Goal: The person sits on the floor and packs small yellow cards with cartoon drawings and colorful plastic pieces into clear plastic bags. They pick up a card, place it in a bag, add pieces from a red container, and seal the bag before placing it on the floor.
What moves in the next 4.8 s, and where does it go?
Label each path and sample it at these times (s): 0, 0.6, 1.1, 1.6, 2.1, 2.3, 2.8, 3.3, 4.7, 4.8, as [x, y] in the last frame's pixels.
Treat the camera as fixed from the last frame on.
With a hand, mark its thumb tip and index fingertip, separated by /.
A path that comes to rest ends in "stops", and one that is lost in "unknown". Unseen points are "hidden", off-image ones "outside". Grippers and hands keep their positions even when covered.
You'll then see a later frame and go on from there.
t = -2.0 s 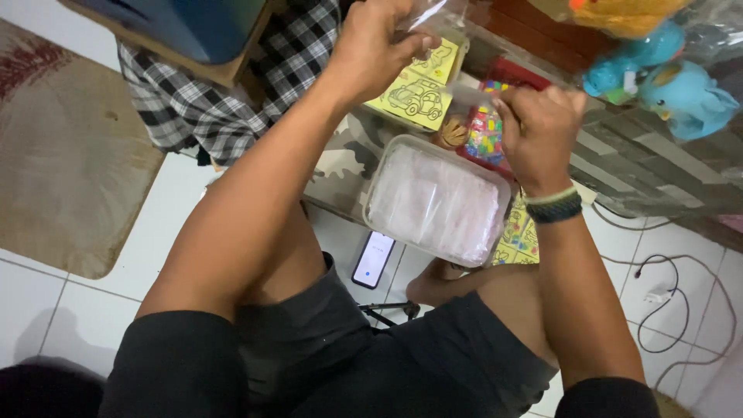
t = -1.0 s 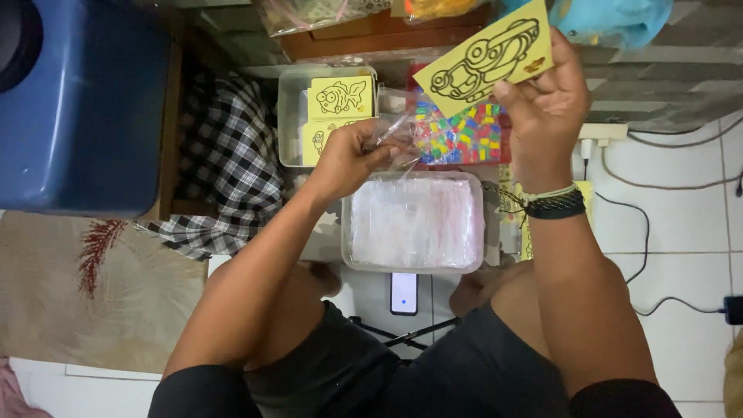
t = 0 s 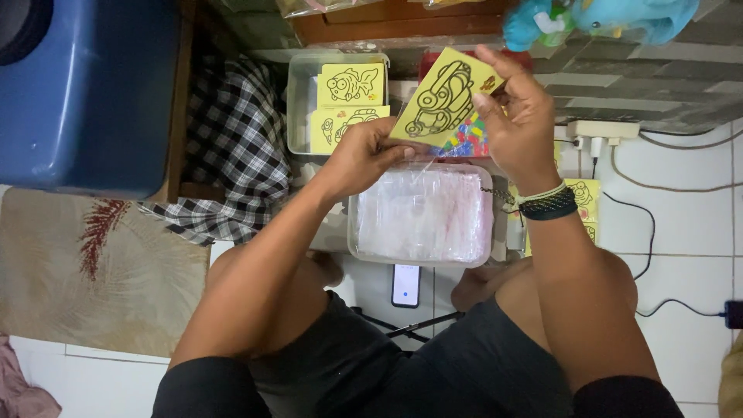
yellow cartoon car card: [446, 98] [416, 123] [401, 145] [401, 152] [412, 139] [415, 138] [418, 139] [425, 135] [413, 165] [412, 163]
clear plastic bag: [412, 149] [414, 131] [410, 131] [412, 137] [422, 121] [425, 121] [429, 122] [436, 123] [425, 151] [426, 149]
left hand: [410, 155]/[419, 143] [407, 149]/[411, 137] [404, 149]/[406, 137] [405, 154]/[407, 146] [405, 156]/[409, 144] [407, 155]/[408, 145] [409, 157]/[410, 142] [405, 153]/[411, 149] [402, 174]/[409, 168] [401, 169]/[404, 166]
right hand: [474, 100]/[480, 50] [455, 112]/[454, 94] [430, 136]/[426, 120] [421, 143]/[430, 135] [443, 117]/[441, 110] [445, 116]/[444, 108] [451, 110]/[448, 108] [471, 107]/[464, 116] [440, 148]/[440, 144] [441, 140]/[439, 141]

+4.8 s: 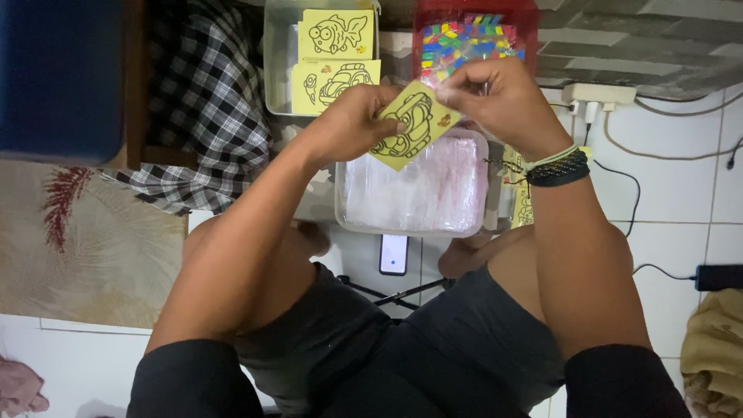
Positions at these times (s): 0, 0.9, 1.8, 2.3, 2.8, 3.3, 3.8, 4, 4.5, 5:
yellow cartoon car card: [411, 124] [372, 84] [404, 96] [407, 105] [413, 109] [417, 103] [422, 92] [381, 39] [367, 31] [375, 36]
clear plastic bag: [426, 108] [382, 66] [420, 74] [426, 85] [430, 88] [433, 77] [434, 64] [385, 28] [368, 28] [376, 33]
small packet of colorful pieces: hidden hidden [505, 41] [458, 74] [426, 98] [434, 103] [418, 113] [387, 66] [374, 61] [380, 66]
left hand: [399, 131]/[402, 128] [360, 92]/[363, 83] [387, 103]/[386, 96] [392, 114]/[397, 104] [406, 118]/[415, 103] [409, 114]/[412, 107] [403, 107]/[414, 89] [370, 57]/[371, 49] [358, 51]/[358, 32] [361, 55]/[363, 45]
right hand: [444, 98]/[441, 99] [471, 102]/[469, 91] [523, 42]/[531, 31] [476, 70]/[474, 55] [446, 82]/[446, 61] [458, 86]/[463, 60] [477, 60]/[477, 38] [501, 42]/[499, 25] [407, 122]/[403, 113] [406, 135]/[384, 112]

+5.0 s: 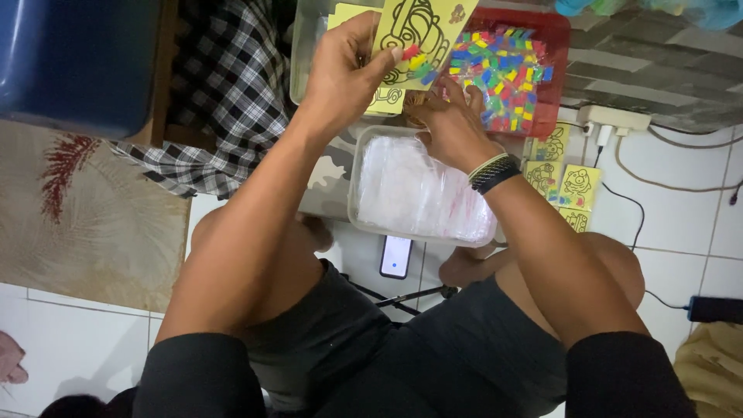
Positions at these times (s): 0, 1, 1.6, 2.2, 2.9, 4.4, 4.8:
yellow cartoon car card: [418, 35] [421, 51] [438, 88] [451, 101] [455, 91] [454, 111] [466, 94]
clear plastic bag: [419, 31] [435, 22] [456, 68] [470, 81] [473, 64] [462, 82] [481, 59]
small packet of colorful pieces: [419, 65] [421, 77] [433, 100] [444, 123] [444, 114] [446, 135] [456, 124]
left hand: [401, 52]/[405, 43] [408, 67]/[399, 69] [412, 98]/[419, 90] [441, 110]/[442, 106] [440, 94]/[444, 90] [427, 62]/[435, 37] [448, 94]/[460, 24]
right hand: [428, 138]/[409, 113] [538, 42]/[569, 11] [547, 30]/[570, 15] [482, 70]/[487, 63] [499, 70]/[507, 66] [489, 69]/[492, 89] [512, 53]/[504, 68]

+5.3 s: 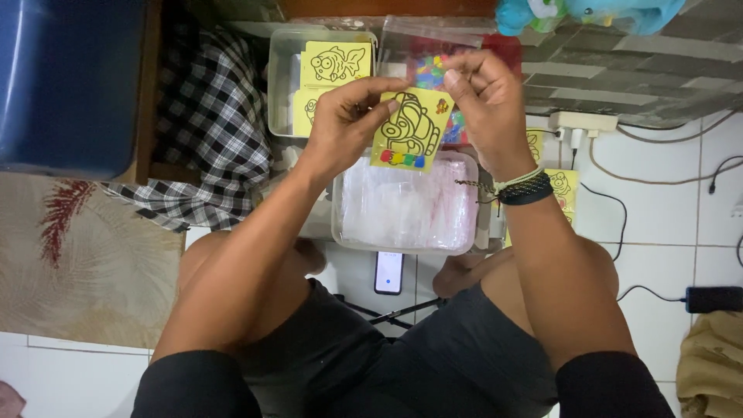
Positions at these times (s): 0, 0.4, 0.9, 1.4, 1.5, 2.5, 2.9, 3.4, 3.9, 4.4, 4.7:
yellow cartoon car card: [411, 128] [406, 116] [404, 117] [399, 109] [399, 110] [408, 119] [405, 108] [417, 102] [532, 88] [671, 142] [577, 216]
clear plastic bag: [418, 98] [409, 86] [408, 91] [402, 91] [402, 91] [408, 115] [405, 107] [417, 101] [532, 88] [671, 144] [577, 216]
small packet of colorful pieces: [402, 159] [400, 148] [398, 146] [395, 131] [395, 130] [408, 144] [406, 139] [427, 136] [528, 118] [663, 150] [560, 236]
left hand: [395, 108]/[405, 86] [387, 97]/[391, 70] [388, 100]/[391, 76] [378, 98]/[383, 80] [379, 97]/[383, 82] [385, 107]/[386, 95] [379, 92]/[376, 88] [390, 92]/[379, 104] [368, 103]/[368, 91] [365, 160]/[381, 139] [376, 187]/[392, 164]
right hand: [448, 81]/[446, 69] [439, 93]/[436, 70] [433, 96]/[435, 76] [434, 93]/[438, 76] [433, 93]/[438, 76] [441, 92]/[445, 82] [433, 108]/[439, 96] [455, 96]/[462, 87] [568, 72]/[575, 69] [713, 145]/[717, 147] [584, 224]/[588, 222]

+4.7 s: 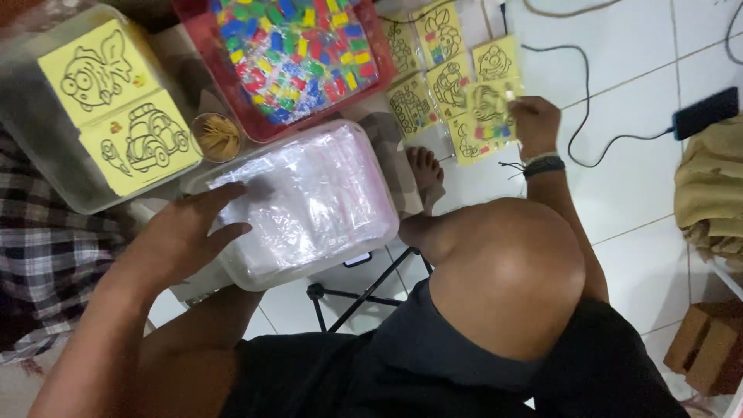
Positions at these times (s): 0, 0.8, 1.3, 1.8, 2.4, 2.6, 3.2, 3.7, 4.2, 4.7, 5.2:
yellow cartoon car card: [496, 111] [433, 87] [401, 57] [388, 54] [388, 54] [388, 54] hidden hidden hidden hidden hidden
clear plastic bag: [496, 111] [433, 87] [401, 57] [388, 54] [388, 54] [388, 54] hidden hidden hidden hidden hidden
small packet of colorful pieces: [493, 132] [439, 113] [406, 79] [399, 77] hidden hidden hidden hidden hidden hidden hidden
clear plastic bag: hidden hidden hidden hidden [271, 177] [270, 179] [178, 157] [207, 172] [89, 103] [193, 212] [163, 169]
left hand: [238, 231]/[245, 190] [265, 238]/[272, 189] [268, 246]/[276, 192] [261, 234]/[265, 188] [249, 190]/[248, 189] [245, 190]/[248, 184] [139, 205]/[129, 187] [211, 213]/[212, 197] [114, 178]/[106, 174] outside/[147, 122] [182, 183]/[141, 146]
right hand: [512, 108]/[516, 103] [451, 86]/[453, 83] [414, 49]/[417, 44] [413, 46]/[421, 45] outside [301, 31]/[310, 36] [222, 113]/[212, 104] [193, 132]/[173, 124] [211, 129]/[196, 116] [205, 146]/[176, 144] [193, 139]/[166, 123]

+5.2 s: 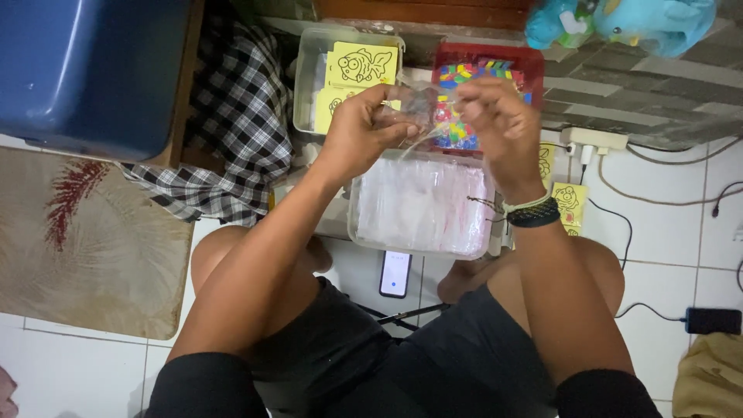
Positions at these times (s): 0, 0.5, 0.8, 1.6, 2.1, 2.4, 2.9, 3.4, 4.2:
clear plastic bag: [420, 116] [412, 120] [352, 73] [333, 57] [324, 49] [347, 59] [403, 118] [401, 124] [393, 122]
yellow cartoon car card: [348, 110] [348, 110] [348, 110] [375, 117] [391, 74] [500, 25] [491, 40] [464, 61] [450, 78]
left hand: [411, 132]/[411, 100] [403, 137]/[415, 125] [355, 94]/[353, 83] [329, 91]/[317, 93] [324, 78]/[320, 65] [348, 94]/[348, 85] [390, 126]/[395, 113] [389, 133]/[400, 119] [390, 135]/[397, 124]
right hand: [465, 108]/[460, 94] [436, 128]/[437, 123] [446, 114]/[442, 104] [398, 110]/[412, 91] [432, 73]/[438, 72] [525, 60]/[555, 22] [519, 64]/[535, 55] [496, 72]/[509, 60] [490, 70]/[487, 50]

